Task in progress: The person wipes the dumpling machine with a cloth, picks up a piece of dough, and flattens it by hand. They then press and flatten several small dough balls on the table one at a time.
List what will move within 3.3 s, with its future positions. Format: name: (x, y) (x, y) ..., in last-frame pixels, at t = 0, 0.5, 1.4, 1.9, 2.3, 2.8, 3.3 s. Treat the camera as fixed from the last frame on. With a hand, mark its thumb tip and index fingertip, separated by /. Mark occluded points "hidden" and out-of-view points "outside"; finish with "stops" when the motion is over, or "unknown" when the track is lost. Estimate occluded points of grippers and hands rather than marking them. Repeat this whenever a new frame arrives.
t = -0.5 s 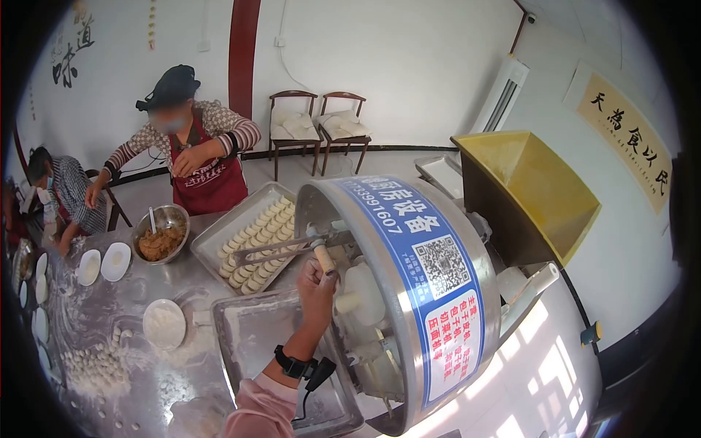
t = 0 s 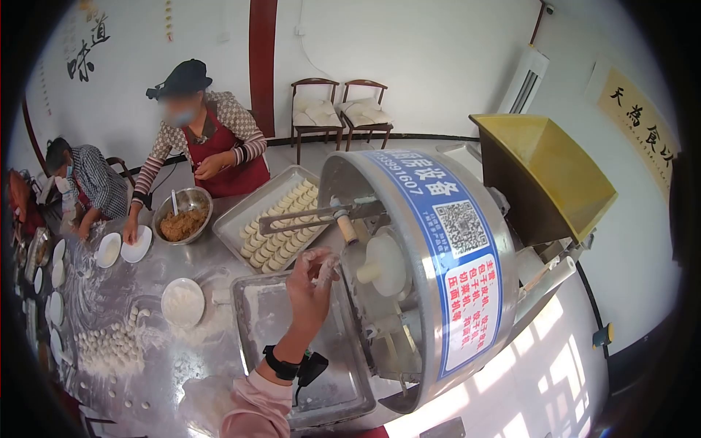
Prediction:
cleaver with black handle: hidden (438, 422) (421, 380) stops
white cloth: hidden hidden hidden (506, 295) (506, 295) (478, 245) (509, 232)

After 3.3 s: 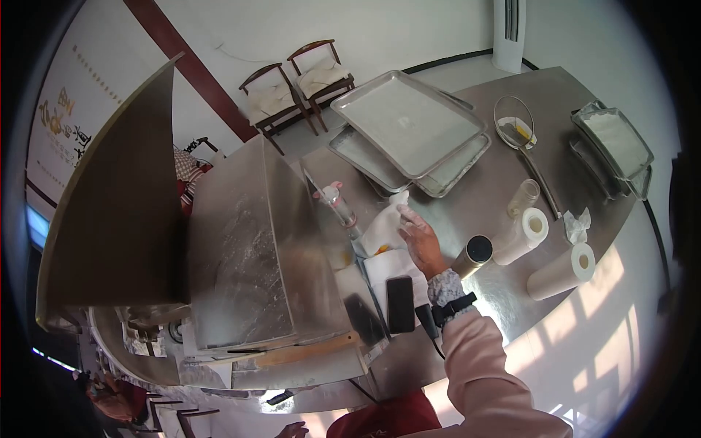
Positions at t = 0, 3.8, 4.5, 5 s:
white cloth: (386, 226) hidden (178, 393) (221, 417)

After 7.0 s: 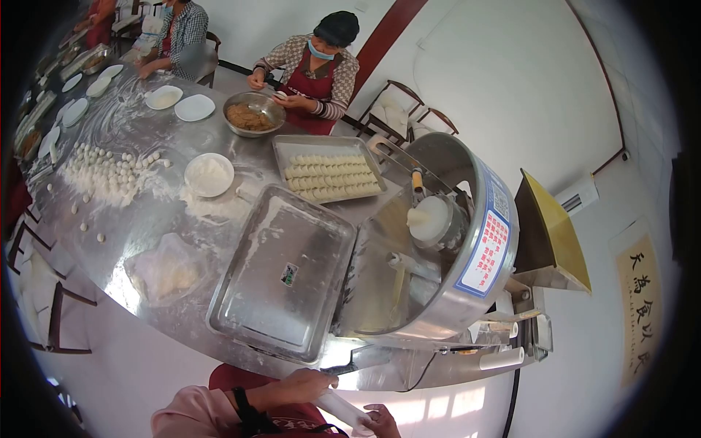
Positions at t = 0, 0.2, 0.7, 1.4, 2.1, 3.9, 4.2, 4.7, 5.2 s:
white cloth: (344, 410) (353, 415) (421, 428) (472, 389) (462, 368) hidden (499, 278) (477, 297) (485, 348)
left hand: (331, 390)/(333, 386) (338, 397)/(341, 392) (411, 418)/(420, 409) (460, 394)/(464, 388) (463, 378)/(459, 374) unknown
right hand: (361, 418)/(363, 416) (370, 426)/(362, 421) (425, 431)/(424, 427) (486, 378)/(487, 374) (459, 298)/(462, 293) unknown

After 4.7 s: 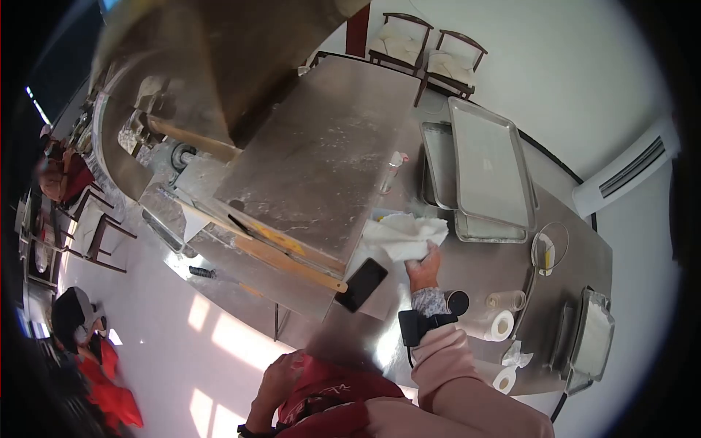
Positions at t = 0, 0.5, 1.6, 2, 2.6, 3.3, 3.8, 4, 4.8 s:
white cloth: (405, 234) (366, 330) (398, 229) (401, 244) (401, 244) hidden hidden hidden hidden
left hand: (302, 369)/(301, 351) (360, 332)/(358, 313) (354, 333)/(353, 307) (312, 346)/(315, 339) (207, 373)/(212, 371) unknown
right hand: (431, 238)/(423, 227) (372, 326)/(364, 311) (406, 256)/(416, 254) (361, 330)/(360, 331) (275, 368)/(275, 368) unknown

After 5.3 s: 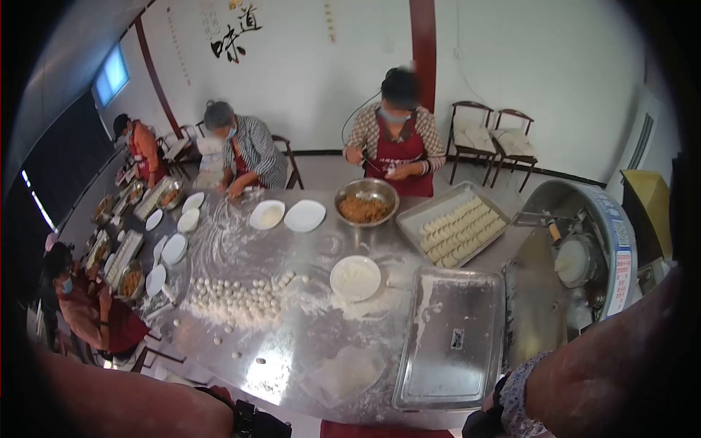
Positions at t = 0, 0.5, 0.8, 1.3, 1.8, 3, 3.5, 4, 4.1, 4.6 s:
right hand: outside/(625, 362) outside/(614, 330) (471, 309)/(484, 287) (421, 418)/(424, 416) (436, 419)/(438, 417) unknown

